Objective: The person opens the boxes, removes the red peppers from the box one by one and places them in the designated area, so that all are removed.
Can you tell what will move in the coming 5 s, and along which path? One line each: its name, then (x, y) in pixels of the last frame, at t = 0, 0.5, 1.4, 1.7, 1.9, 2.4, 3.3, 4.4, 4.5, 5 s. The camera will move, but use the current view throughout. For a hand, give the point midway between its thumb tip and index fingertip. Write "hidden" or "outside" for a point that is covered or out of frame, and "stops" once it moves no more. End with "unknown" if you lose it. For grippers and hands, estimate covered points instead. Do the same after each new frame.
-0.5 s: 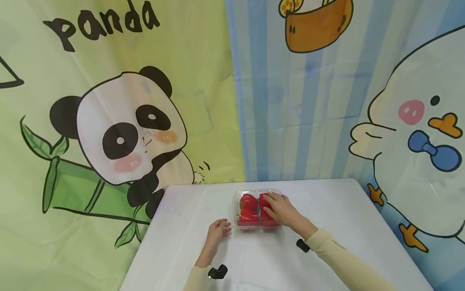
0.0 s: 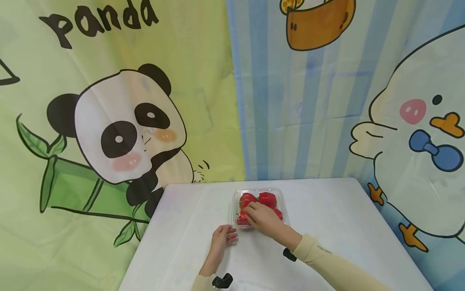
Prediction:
right hand: (243, 217) (233, 231) (232, 230) (233, 231) (232, 231) (232, 230) (232, 229) (239, 226) (243, 226) (267, 224)

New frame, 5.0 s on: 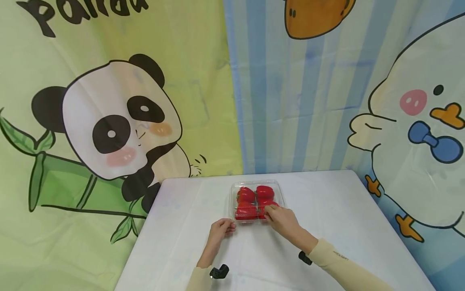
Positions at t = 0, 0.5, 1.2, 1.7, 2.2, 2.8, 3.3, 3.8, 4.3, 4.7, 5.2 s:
clear plastic clamshell box: (257, 203) (257, 201) (257, 199) (257, 199) (258, 200) (258, 205) (261, 211) stops
left hand: (230, 222) (231, 217) (231, 200) (231, 194) (231, 198) (233, 203) (234, 207) stops
right hand: (265, 218) (280, 205) (284, 192) (283, 190) (280, 170) (277, 172) (280, 184) (281, 189) (281, 190) (280, 188) (265, 193)

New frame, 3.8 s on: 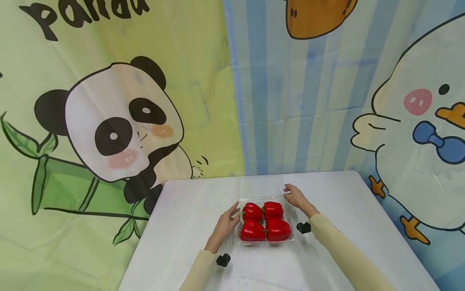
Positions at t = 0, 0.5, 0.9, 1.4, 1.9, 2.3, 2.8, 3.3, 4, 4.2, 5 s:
right hand: (284, 191) (284, 192) (282, 189) (267, 194) (254, 207) (251, 214) stops

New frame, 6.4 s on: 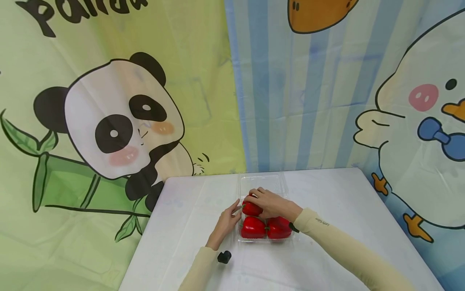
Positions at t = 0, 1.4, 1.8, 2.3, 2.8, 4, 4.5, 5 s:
red bell pepper: (252, 206) (258, 199) (260, 195) (264, 192) (267, 190) (280, 189) (286, 187) (291, 186)
right hand: (250, 211) (256, 203) (258, 199) (262, 197) (265, 194) (279, 192) (285, 190) (289, 189)

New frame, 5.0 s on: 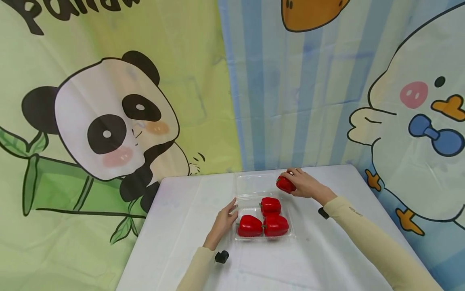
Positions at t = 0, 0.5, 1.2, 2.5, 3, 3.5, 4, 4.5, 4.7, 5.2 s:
red bell pepper: (286, 184) (292, 183) (296, 184) (300, 184) stops
right hand: (285, 187) (290, 186) (294, 187) (298, 187) (298, 186) (298, 187) (296, 184) (293, 185) (290, 186) (282, 188)

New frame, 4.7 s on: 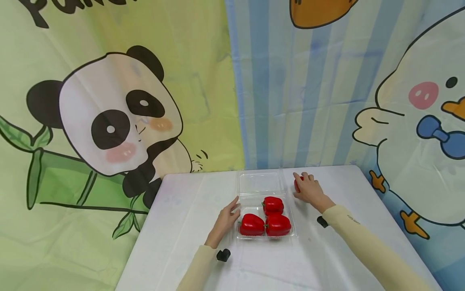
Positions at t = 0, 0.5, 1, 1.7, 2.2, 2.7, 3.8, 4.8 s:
right hand: (294, 185) (285, 188) (277, 197) (273, 207) stops

